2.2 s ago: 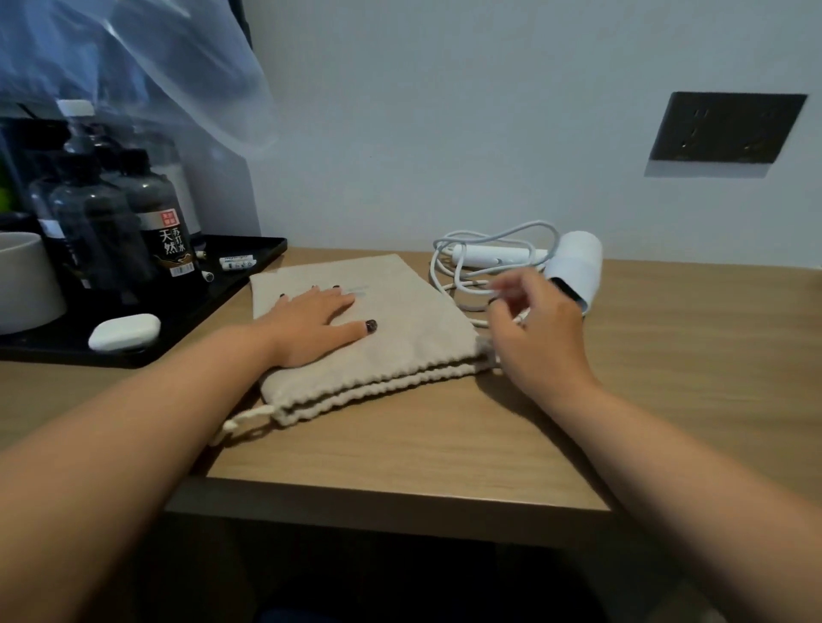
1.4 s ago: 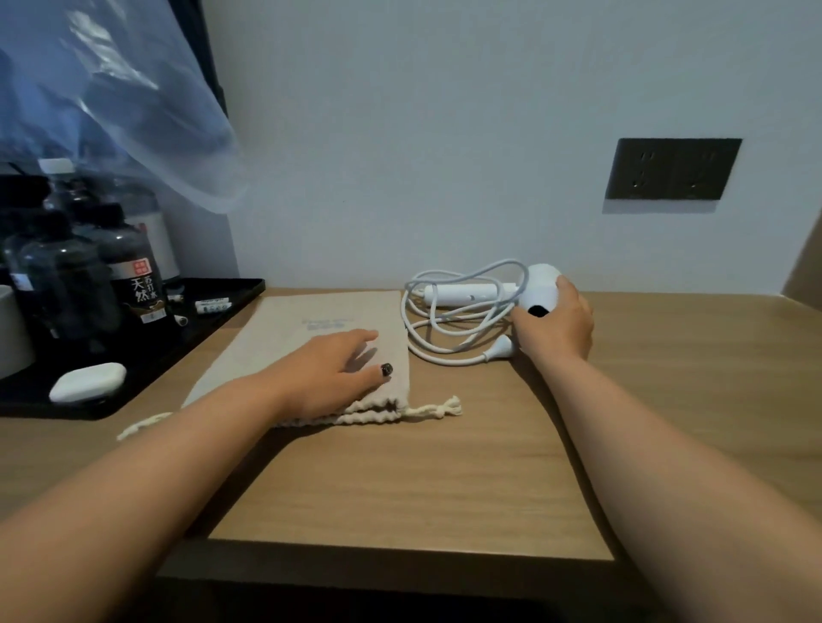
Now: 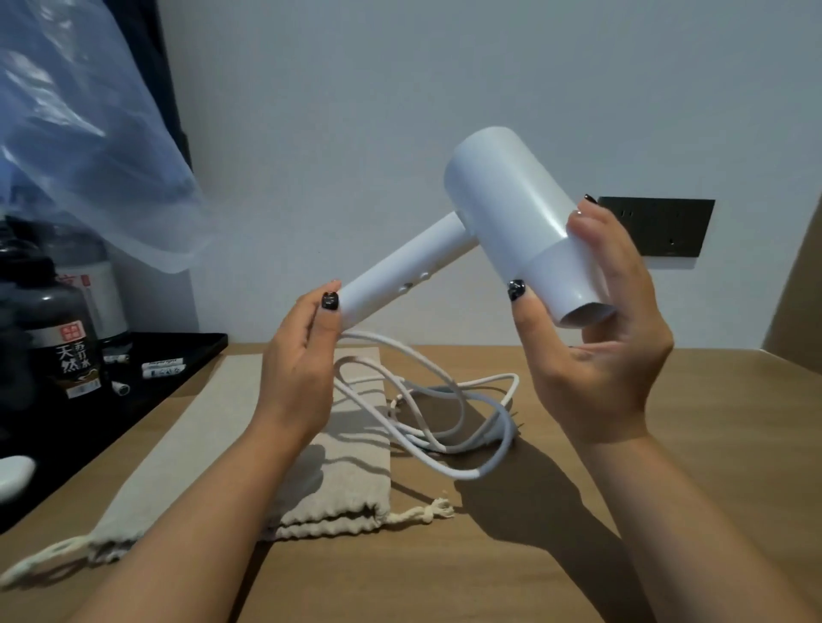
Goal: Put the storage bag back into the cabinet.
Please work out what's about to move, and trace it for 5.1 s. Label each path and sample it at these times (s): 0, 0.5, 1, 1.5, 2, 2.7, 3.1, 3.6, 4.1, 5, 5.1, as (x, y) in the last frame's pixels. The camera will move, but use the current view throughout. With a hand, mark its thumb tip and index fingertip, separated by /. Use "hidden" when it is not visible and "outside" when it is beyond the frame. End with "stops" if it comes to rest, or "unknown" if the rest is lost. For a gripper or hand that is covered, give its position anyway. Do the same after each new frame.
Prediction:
white folding hair dryer with cord: (495, 225) (419, 292) (317, 249) (302, 225) (369, 329) (378, 321) (377, 330) (374, 318) (373, 315) (444, 364) (449, 377)
left hand: (336, 303)/(348, 284) (413, 361)/(388, 354) (344, 299)/(351, 319) (365, 293)/(381, 299) (344, 307)/(373, 323) (362, 354)/(370, 339) (368, 349)/(369, 345) (370, 319)/(374, 329) (370, 308)/(374, 317) (391, 345)/(403, 343) (405, 374)/(418, 371)
right hand: (530, 288)/(576, 230) (471, 323)/(506, 254) (384, 395)/(394, 350) (382, 381)/(388, 351) (507, 349)/(508, 303) (469, 379)/(482, 341) (467, 369)/(469, 381) (465, 337)/(473, 374) (450, 336)/(443, 371) (501, 331)/(502, 322) (499, 339)/(503, 325)

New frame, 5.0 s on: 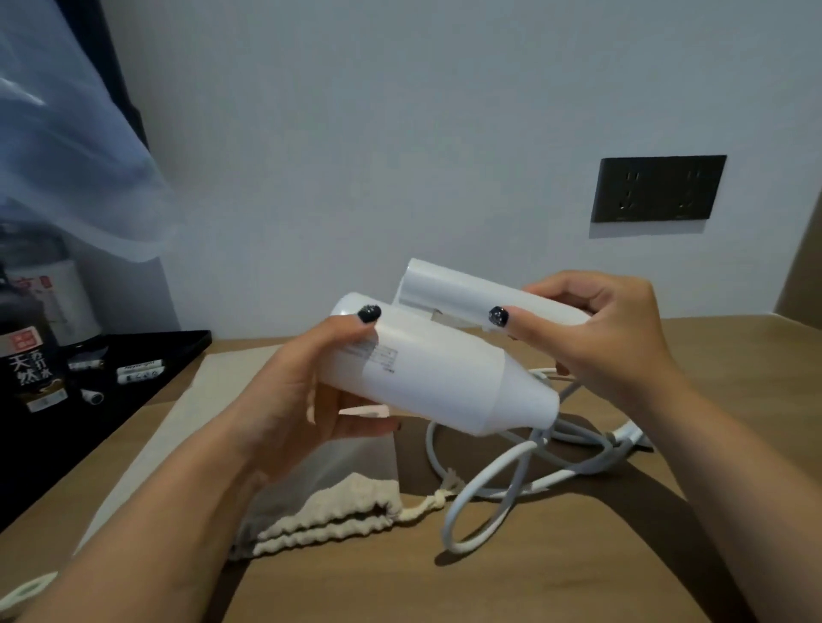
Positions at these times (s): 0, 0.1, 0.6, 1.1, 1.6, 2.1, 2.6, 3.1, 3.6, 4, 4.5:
white folding hair dryer with cord: (443, 353) (450, 368) (417, 322) (392, 282) (389, 263) (312, 264) (443, 296) (375, 263) (425, 285) (434, 300) (453, 335)
left hand: (381, 335)/(395, 331) (398, 368)/(414, 361) (344, 306)/(364, 335) (323, 292)/(386, 320) (318, 289)/(407, 322) (268, 291)/(333, 304) (367, 310)/(420, 325) (301, 300)/(383, 305) (422, 334)/(373, 308) (446, 365)/(374, 305) (407, 390)/(384, 305)
right hand: (507, 310)/(506, 300) (505, 320)/(507, 304) (557, 258)/(527, 272) (481, 312)/(457, 308) (460, 343)/(459, 317) (445, 357)/(451, 365) (478, 324)/(462, 332) (501, 295)/(481, 318) (464, 338)/(450, 356) (487, 328)/(437, 351) (472, 309)/(423, 357)

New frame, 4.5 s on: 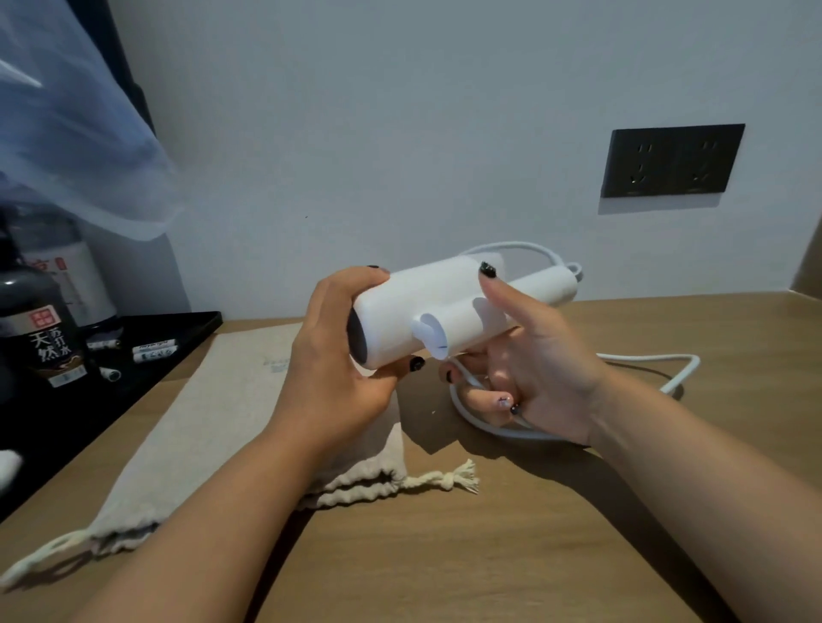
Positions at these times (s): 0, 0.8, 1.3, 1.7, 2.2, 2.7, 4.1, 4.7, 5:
white folding hair dryer with cord: (456, 308) (450, 286) (437, 285) (435, 286) (480, 304) (479, 304) (448, 294) (460, 313) (471, 306)
left hand: (412, 364)/(387, 278) (406, 343)/(418, 322) (439, 361)/(393, 271) (425, 360)/(388, 265) (450, 376)/(427, 278) (421, 341)/(450, 339) (421, 377)/(399, 286) (421, 373)/(385, 291) (393, 325)/(429, 337)
right hand: (475, 281)/(427, 332) (480, 312)/(461, 308) (466, 328)/(470, 360) (476, 320)/(448, 355) (463, 288)/(458, 310) (479, 317)/(470, 272) (484, 276)/(445, 373) (492, 278)/(449, 356) (489, 325)/(471, 359)

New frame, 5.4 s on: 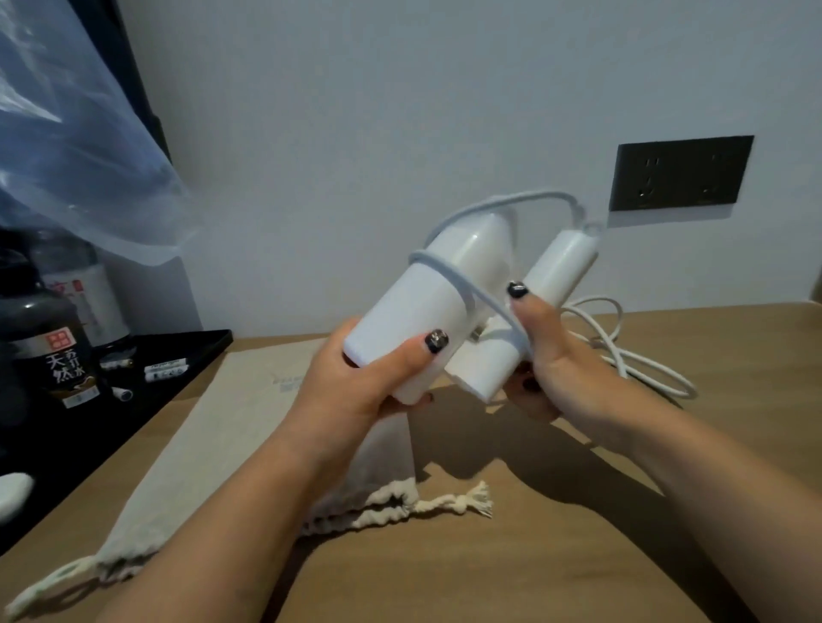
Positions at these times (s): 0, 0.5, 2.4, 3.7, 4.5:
white folding hair dryer with cord: (462, 302) (454, 316) (498, 305) (425, 292) (478, 323)
left hand: (438, 350)/(416, 322) (454, 369)/(394, 326) (462, 364)/(416, 331) (437, 358)/(363, 298) (444, 394)/(415, 326)
right hand: (494, 289)/(492, 367) (491, 304)/(474, 382) (496, 351)/(490, 373) (468, 330)/(452, 370) (517, 276)/(443, 352)

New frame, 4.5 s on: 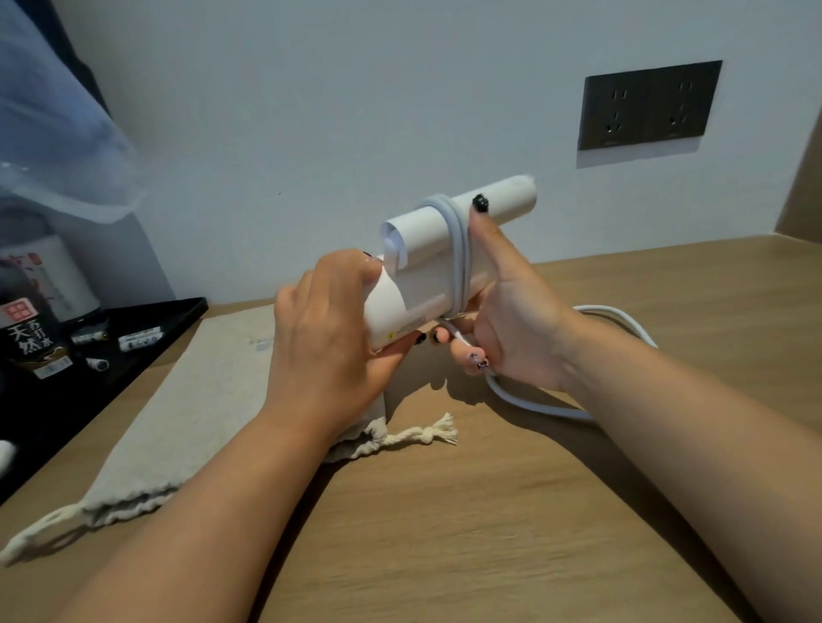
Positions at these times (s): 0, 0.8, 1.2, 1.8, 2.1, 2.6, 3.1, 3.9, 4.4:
white folding hair dryer with cord: (437, 263) (450, 260) (428, 249) (410, 261) (401, 264) (415, 264) (420, 267) (431, 273) (429, 268)
left hand: (409, 336)/(373, 269) (406, 336)/(417, 316) (419, 312)/(395, 297) (405, 314)/(356, 265) (398, 314)/(350, 265) (413, 328)/(357, 246) (412, 336)/(362, 247) (408, 340)/(369, 248) (418, 351)/(378, 266)
right hand: (470, 212)/(407, 296) (492, 242)/(430, 266) (489, 249)/(462, 305) (454, 247)/(443, 326) (446, 250)/(427, 330) (452, 240)/(424, 329) (451, 245)/(424, 337) (444, 245)/(419, 325) (445, 253)/(431, 308)

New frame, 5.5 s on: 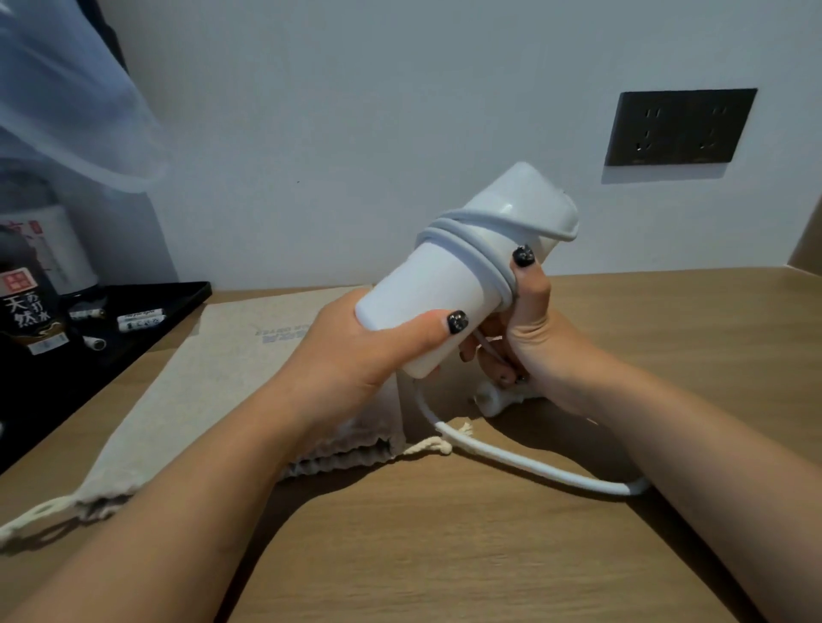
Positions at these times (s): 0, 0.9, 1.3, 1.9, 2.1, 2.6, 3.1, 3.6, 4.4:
white folding hair dryer with cord: (469, 263) (432, 276) (444, 273) (437, 265) (423, 269) (420, 267) (393, 258) (408, 264) (462, 275)
left hand: (458, 334)/(431, 311) (433, 350)/(382, 285) (432, 350)/(390, 275) (438, 331)/(422, 303) (456, 374)/(427, 300) (447, 346)/(387, 275) (406, 324)/(397, 294) (432, 339)/(380, 291) (428, 366)/(415, 227)
right hand: (511, 257)/(461, 349) (473, 260)/(452, 358) (472, 261)/(430, 338) (471, 263)/(461, 313) (470, 273)/(442, 325) (466, 267)/(440, 332) (485, 285)/(462, 318) (470, 321)/(445, 336) (503, 232)/(430, 295)

